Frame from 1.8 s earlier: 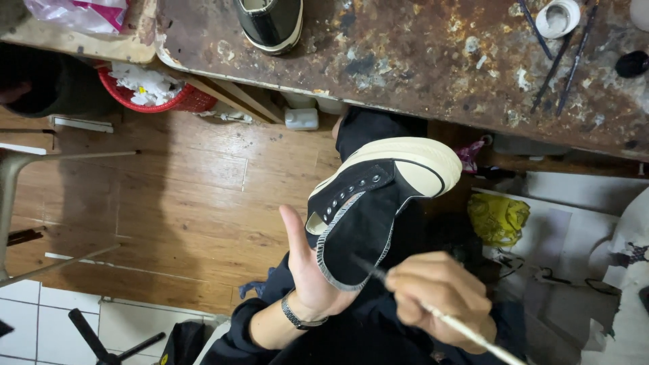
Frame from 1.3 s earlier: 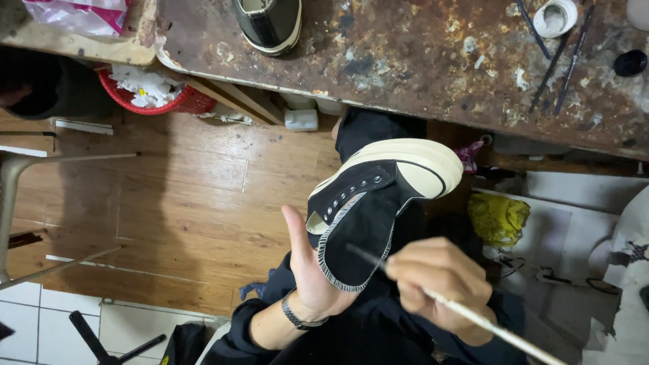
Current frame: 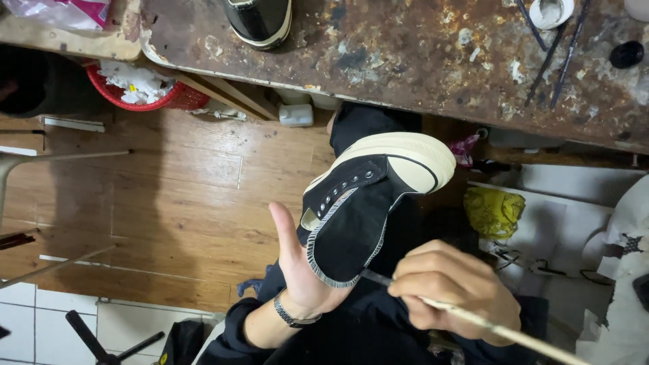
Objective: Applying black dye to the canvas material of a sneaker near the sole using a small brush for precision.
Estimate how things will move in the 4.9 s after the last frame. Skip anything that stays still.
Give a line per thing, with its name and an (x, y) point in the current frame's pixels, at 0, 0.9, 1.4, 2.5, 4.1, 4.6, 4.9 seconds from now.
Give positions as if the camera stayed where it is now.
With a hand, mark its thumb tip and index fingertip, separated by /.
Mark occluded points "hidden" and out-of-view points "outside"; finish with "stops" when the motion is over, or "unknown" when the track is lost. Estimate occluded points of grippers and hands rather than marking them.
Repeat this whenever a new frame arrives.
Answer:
black canvas sneaker with cream sole: (369, 193) (370, 193) (371, 193) (373, 200) (291, 247) (277, 262) (337, 283)
long paintbrush with pale wooden handle: (456, 312) (480, 274) (471, 286) (427, 312) hidden hidden hidden
left hand: (271, 206)/(351, 173) (272, 208)/(350, 174) (273, 208)/(353, 174) (279, 211)/(359, 179) (179, 189)/(238, 241) (199, 241)/(256, 243) (272, 274)/(313, 250)
right hand: (407, 292)/(397, 284) (413, 262)/(405, 261) (399, 273)/(391, 260) (379, 297)/(366, 280) unknown

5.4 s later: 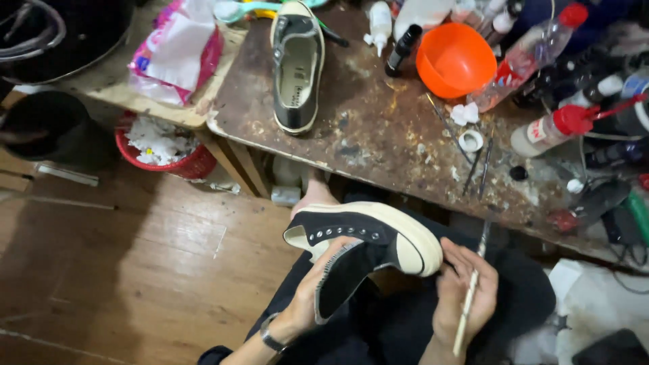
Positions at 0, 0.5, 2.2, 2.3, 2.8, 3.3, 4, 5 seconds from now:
black canvas sneaker with cream sole: (360, 246) (373, 246) (350, 264) (353, 262) (381, 229) (379, 229) stops
long paintbrush with pale wooden handle: (472, 288) (464, 265) (585, 170) (584, 170) (483, 266) (431, 287) (425, 290) (433, 274)
left hand: (335, 261)/(364, 245) (347, 260)/(360, 256) (280, 261)/(325, 277) (289, 255)/(335, 271) (319, 215)/(376, 218) (314, 222)/(373, 219) (310, 220)/(365, 212) (307, 234)/(372, 226)
right hand: (451, 275)/(466, 252) (437, 251)/(454, 243) (558, 162)/(553, 161) (558, 163)/(552, 163) (467, 256)/(461, 257) (396, 267)/(392, 264) (392, 267)/(386, 264) (391, 257)/(385, 252)

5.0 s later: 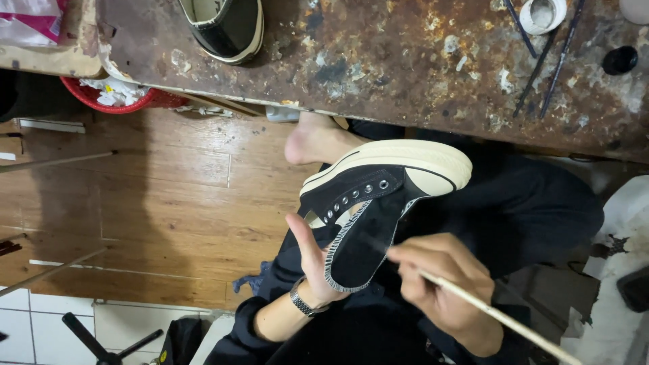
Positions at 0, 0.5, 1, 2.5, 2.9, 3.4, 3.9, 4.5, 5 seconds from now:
black canvas sneaker with cream sole: (379, 198) (380, 199) (375, 197) (376, 199) (376, 201) (373, 201) (377, 202) (364, 204) hidden
long paintbrush with pale wooden handle: (464, 295) (459, 306) (464, 310) (428, 310) (412, 317) (451, 304) (468, 300) outside outside
left hand: (286, 220)/(376, 194) (286, 222)/(372, 196) (278, 216)/(358, 183) (281, 223)/(376, 197) (281, 224)/(371, 201) (277, 219)/(362, 187) (283, 221)/(375, 199) (270, 240)/(318, 204) unknown
right hand: (401, 265)/(391, 255) (397, 280)/(386, 264) (407, 276)/(397, 267) (391, 283)/(382, 271) (387, 294)/(373, 281) (411, 273)/(401, 265) (414, 264)/(403, 252) outside outside

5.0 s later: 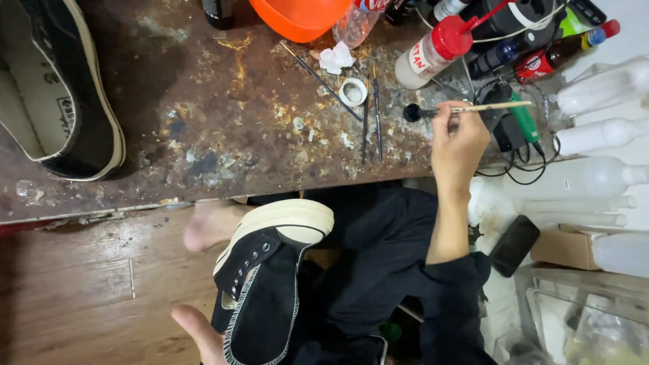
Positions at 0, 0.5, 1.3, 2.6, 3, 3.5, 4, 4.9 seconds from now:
long paintbrush with pale wooden handle: (471, 108) (482, 118) (367, 316) (362, 312) (369, 303) (357, 311) (358, 311) (356, 322)
right hand: (444, 109)/(438, 110) (457, 122)/(451, 115) (308, 310)/(304, 311) (305, 307)/(296, 312) (310, 301)/(302, 304) (307, 323)/(296, 321) (305, 323)/(297, 325) (301, 323)/(295, 323)

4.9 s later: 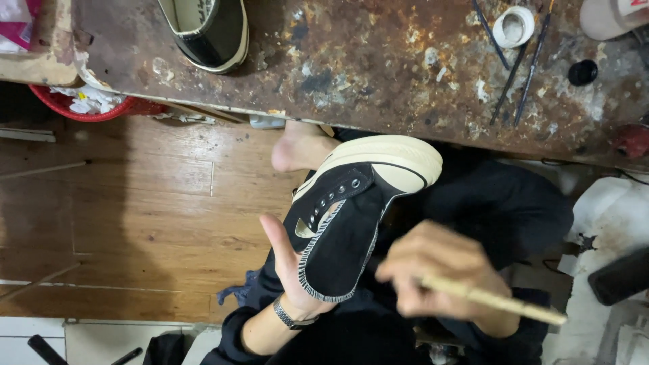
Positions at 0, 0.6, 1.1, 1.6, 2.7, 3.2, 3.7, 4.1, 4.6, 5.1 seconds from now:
black canvas sneaker with cream sole: (356, 202) (356, 201) (358, 202) (357, 204) (346, 208) (352, 208) (359, 207) (365, 207) stops
long paintbrush with pale wooden handle: (458, 290) (446, 322) (451, 311) (447, 309) outside outside outside (603, 166) (459, 300) (433, 317)
left hand: (263, 220)/(344, 181) (262, 221)/(333, 181) (264, 223)/(338, 186) (264, 222)/(338, 184) (263, 221)/(334, 190) unknown
right hand: (393, 269)/(384, 267) (386, 298)/(376, 281) (388, 287)/(379, 279) (391, 266)/(379, 267) outside outside/(644, 66) outside/(648, 67) (633, 232)/(601, 218) (414, 278)/(406, 276) (400, 291)/(388, 287)

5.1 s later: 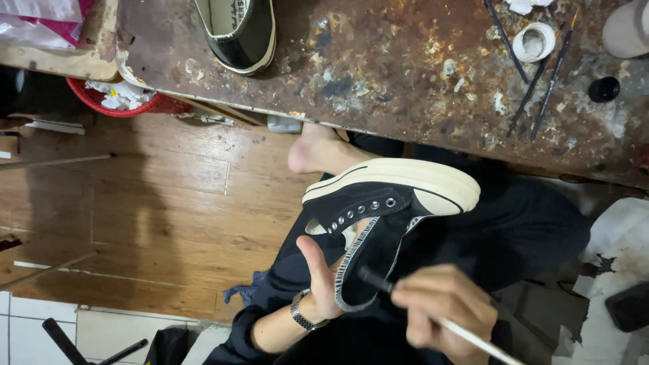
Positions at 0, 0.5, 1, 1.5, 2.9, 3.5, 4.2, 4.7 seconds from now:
long paintbrush with pale wooden handle: (442, 321) (437, 320) (444, 321) (443, 320) (442, 312) (439, 314) (457, 299) (472, 299)
left hand: (302, 245)/(387, 216) (298, 258)/(378, 203) (298, 258)/(382, 203) (296, 260)/(380, 209) (291, 265)/(377, 210) (294, 264)/(379, 211) (292, 264)/(377, 213) (291, 261)/(375, 217)
right hand: (411, 293)/(398, 289) (399, 303)/(390, 292) (402, 296)/(391, 293) (401, 302)/(394, 291) (404, 288)/(396, 280) (401, 289)/(393, 282) (411, 268)/(400, 267) (417, 265)/(403, 270)

